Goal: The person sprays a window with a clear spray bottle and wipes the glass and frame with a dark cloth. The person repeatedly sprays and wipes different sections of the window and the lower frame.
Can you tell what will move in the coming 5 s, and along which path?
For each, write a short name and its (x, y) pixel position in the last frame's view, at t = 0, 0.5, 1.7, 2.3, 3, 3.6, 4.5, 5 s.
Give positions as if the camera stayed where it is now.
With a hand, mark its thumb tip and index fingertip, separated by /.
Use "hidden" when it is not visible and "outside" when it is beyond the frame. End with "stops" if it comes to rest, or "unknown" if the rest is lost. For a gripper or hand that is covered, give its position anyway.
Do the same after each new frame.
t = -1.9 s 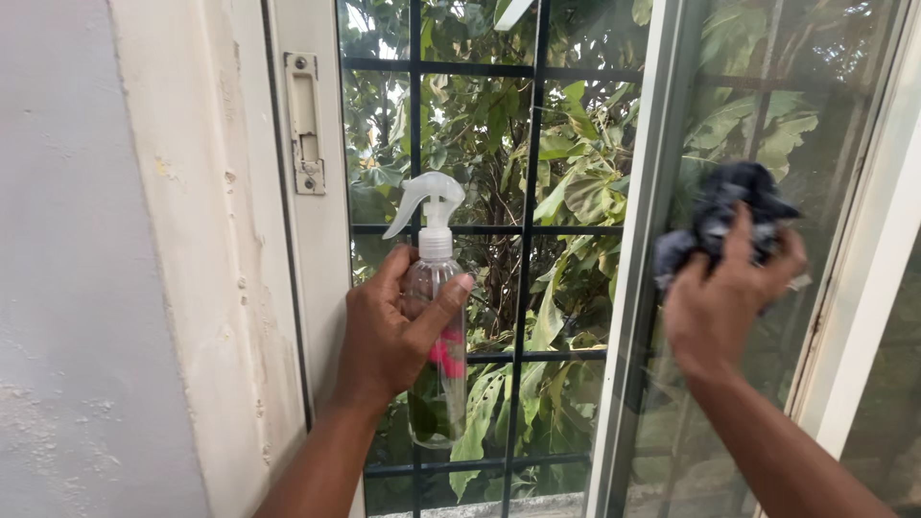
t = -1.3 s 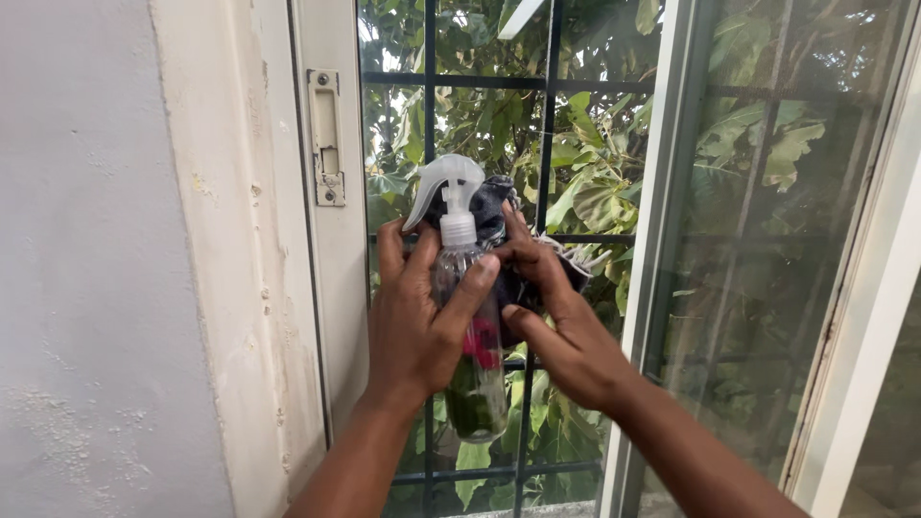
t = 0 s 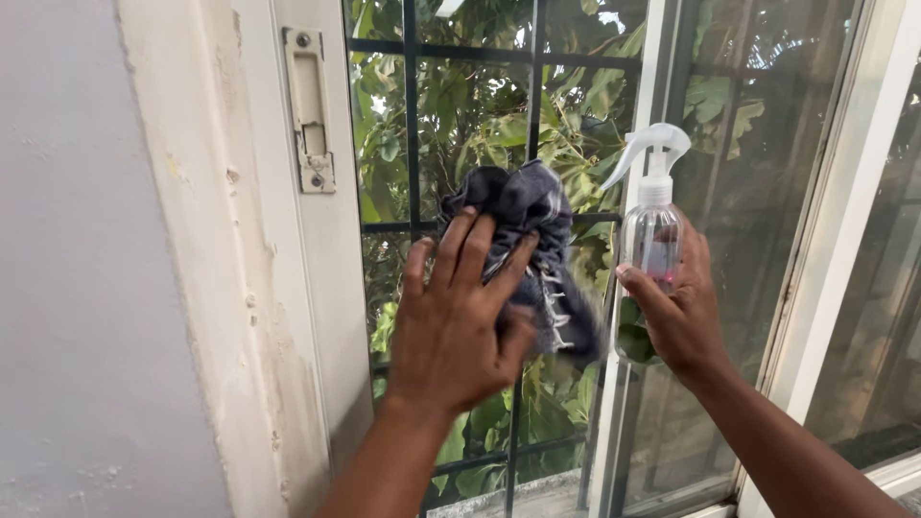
clear spray bottle: (652, 248) (747, 223) (699, 234) (696, 240) (698, 248) (511, 244) (477, 254) (478, 257)
dark frayed cloth: (521, 252) (473, 223) (443, 212) (521, 240) (519, 246) (546, 220) (618, 227) (681, 214)
left hand: (513, 313)/(521, 242) (479, 269)/(435, 205) (479, 264)/(424, 226) (495, 292)/(496, 226) (483, 279)/(513, 248) (540, 244)/(532, 254) (515, 279)/(480, 266) (519, 281)/(476, 259)
right hand: (625, 270)/(661, 210) (711, 234)/(751, 190) (673, 250)/(743, 206) (666, 260)/(738, 212) (679, 260)/(736, 221) (570, 275)/(556, 220) (569, 275)/(591, 220) (637, 250)/(663, 190)

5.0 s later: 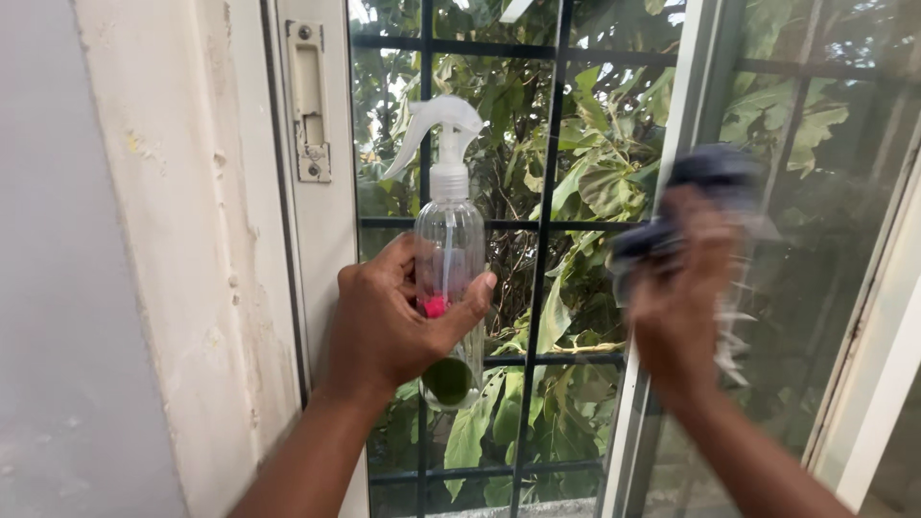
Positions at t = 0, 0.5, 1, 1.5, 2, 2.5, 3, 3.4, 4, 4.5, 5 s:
clear spray bottle: (450, 256) (451, 265) (449, 260) (493, 220) (556, 207) (687, 172) (696, 168) (699, 179) (694, 195) (699, 201) (677, 196)
dark frayed cloth: (691, 230) (813, 266) (819, 238) (538, 181) (498, 247) (529, 278) (436, 189) (451, 186) (469, 185) (517, 207) (554, 259)
left hand: (488, 285)/(453, 258) (490, 291)/(458, 265) (488, 289)/(456, 270) (521, 244)/(492, 224) (512, 246)/(476, 230) (506, 314)/(512, 230) (449, 232)/(423, 162) (461, 237)/(453, 166) (473, 232)/(454, 123) (503, 241)/(489, 147) (524, 253)/(549, 209)
right hand: (641, 266)/(671, 202) (775, 281)/(847, 234) (770, 277)/(816, 205) (528, 267)/(531, 226) (565, 304)/(564, 220) (657, 246)/(710, 197) (655, 241)/(712, 189) (658, 248)/(706, 213) (655, 264)/(698, 253) (654, 269)/(697, 260) (623, 260)/(668, 232)

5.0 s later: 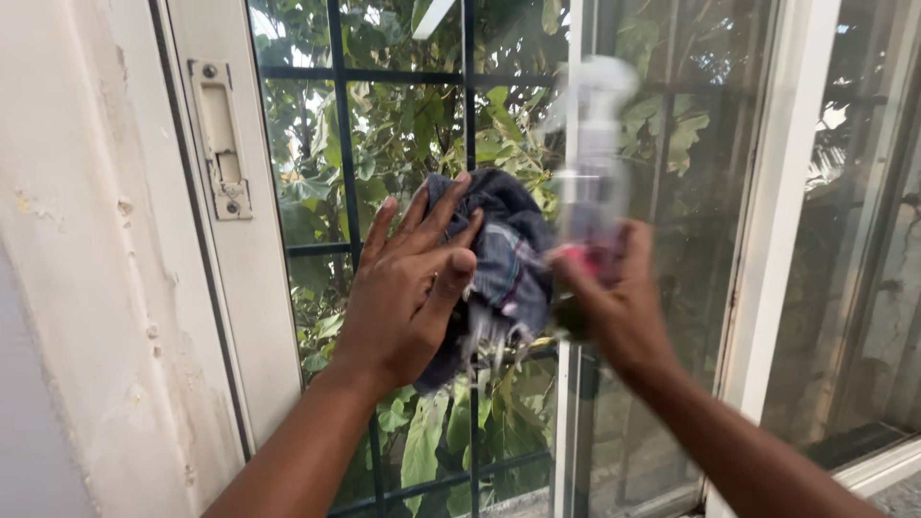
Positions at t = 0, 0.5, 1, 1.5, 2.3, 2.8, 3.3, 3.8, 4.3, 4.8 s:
clear spray bottle: (593, 199) (461, 222) (383, 174) (409, 232) (406, 225) (405, 236) (405, 237) (403, 240) (397, 234) (396, 241)
dark frayed cloth: (492, 266) (496, 260) (507, 279) (537, 257) (638, 271) (661, 258) (517, 253) (493, 283) (501, 273) (509, 280)
left hand: (464, 263)/(482, 221) (474, 236)/(487, 266) (417, 224)/(426, 232) (445, 273)/(410, 236) (445, 273)/(418, 231) (443, 279)/(421, 240) (441, 277)/(421, 254) stops
right hand: (555, 261)/(590, 232) (490, 277)/(486, 225) (536, 297)/(545, 236) (507, 279)/(555, 223) (607, 302)/(651, 238) (643, 279)/(682, 229) (500, 285)/(522, 217) (493, 304)/(510, 233) (495, 314)/(523, 237) (501, 315)/(514, 236)

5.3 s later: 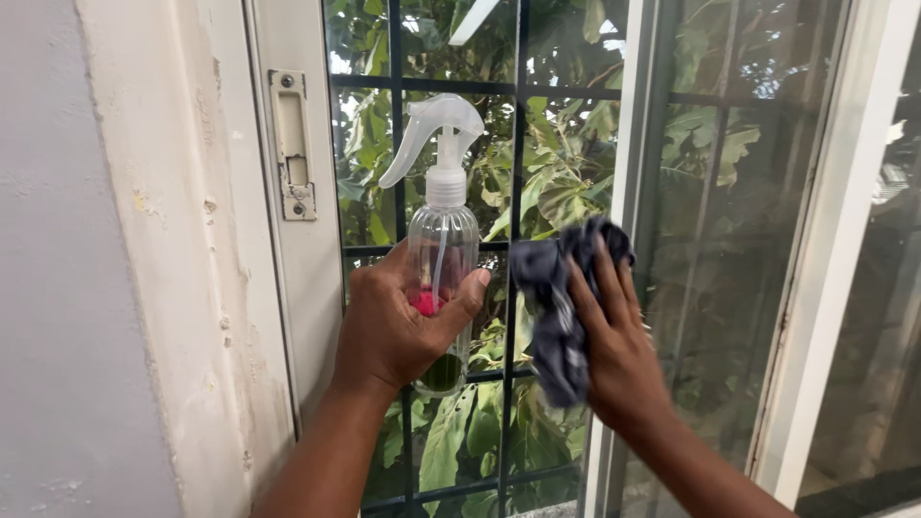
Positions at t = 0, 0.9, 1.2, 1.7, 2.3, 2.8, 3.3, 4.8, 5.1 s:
clear spray bottle: (442, 248) (439, 252) (445, 249) (467, 233) (641, 217) (620, 227) (612, 215) (651, 237) (650, 247)
dark frayed cloth: (568, 299) (719, 244) (493, 266) (469, 320) (439, 300) (444, 306) (429, 271) (454, 310) (439, 300)
left hand: (484, 280)/(464, 245) (470, 261)/(460, 257) (451, 243)/(452, 251) (460, 225)/(453, 209) (432, 275)/(401, 251) (440, 321)/(406, 252) (410, 291)/(393, 210) (443, 334)/(435, 263) (418, 323)/(407, 245)
right hand: (555, 349)/(575, 270) (714, 242)/(762, 223) (498, 290)/(507, 236) (422, 388)/(465, 248) (561, 309)/(652, 260) (578, 309)/(640, 275) (574, 305)/(640, 269) (615, 323)/(678, 288) (616, 333)/(676, 300)

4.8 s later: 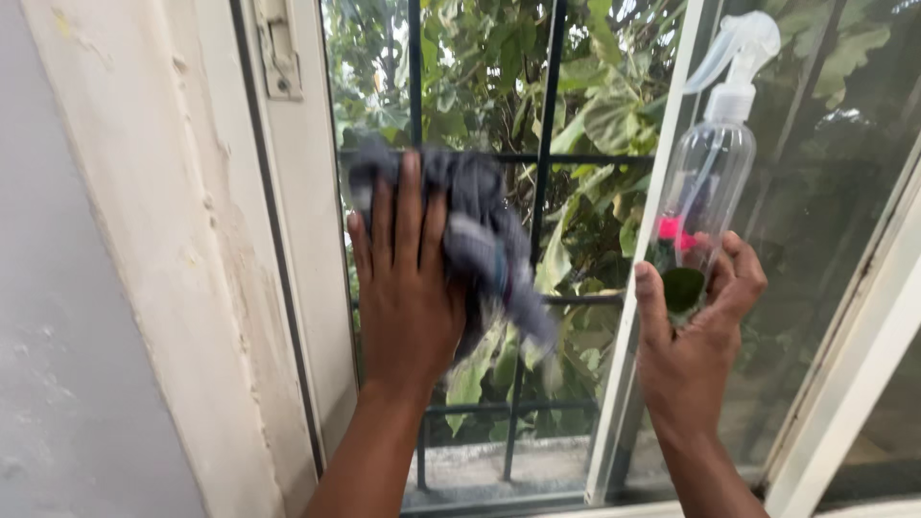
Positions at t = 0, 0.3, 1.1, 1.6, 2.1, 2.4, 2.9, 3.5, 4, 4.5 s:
clear spray bottle: (708, 173) (704, 185) (701, 192) (702, 195) (701, 200) (708, 193) (709, 195) (709, 208) (493, 168) (443, 169)
dark frayed cloth: (460, 237) (446, 224) (435, 241) (457, 223) (469, 236) (450, 270) (439, 274) (468, 254) (445, 285) (455, 303)
left hand: (448, 261)/(441, 183) (423, 247)/(413, 159) (428, 262)/(409, 176) (389, 210)/(435, 140) (448, 242)/(444, 172) (423, 278)/(428, 201) (423, 298)/(417, 212) (471, 262)/(444, 177) (484, 274)/(477, 198) (490, 264)/(461, 222)
right hand: (643, 270)/(729, 238) (642, 281)/(723, 251) (638, 284)/(717, 259) (640, 286)/(718, 263) (637, 292)/(718, 262) (645, 285)/(725, 263) (647, 286)/(723, 266) (644, 292)/(714, 274) (475, 315)/(546, 240) (429, 313)/(507, 223)

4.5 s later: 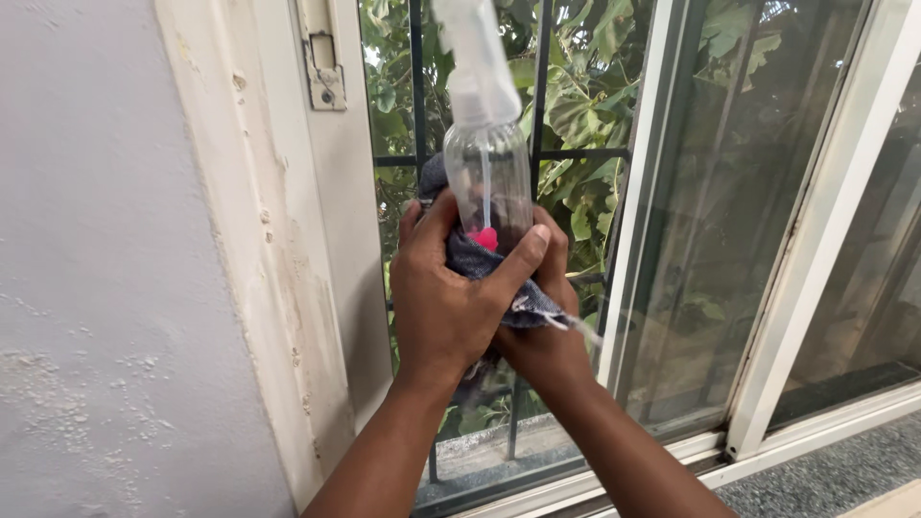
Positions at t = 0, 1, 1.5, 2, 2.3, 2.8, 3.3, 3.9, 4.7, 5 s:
clear spray bottle: (486, 158) (466, 148) (482, 134) (483, 154) (481, 153) (485, 149) (488, 147) (484, 152) stops
dark frayed cloth: (497, 281) (563, 289) (599, 232) (668, 206) (718, 198) (743, 156) (770, 157) (678, 199) (614, 233) (662, 180)
left hand: (541, 237)/(500, 206) (519, 206)/(474, 193) (528, 228)/(447, 124) (529, 223)/(485, 186) (532, 221)/(487, 195) (537, 216)/(492, 188) (543, 214)/(497, 183) (537, 215)/(492, 188) (534, 220)/(490, 193) (532, 221)/(489, 194)
right hand: (464, 296)/(529, 206) (543, 288)/(557, 234) (557, 234)/(601, 176) (643, 190)/(691, 145) (707, 163)/(760, 136) (729, 134)/(791, 102) (756, 148)/(821, 115) (650, 200)/(692, 145) (593, 249)/(618, 190) (625, 179)/(687, 126)

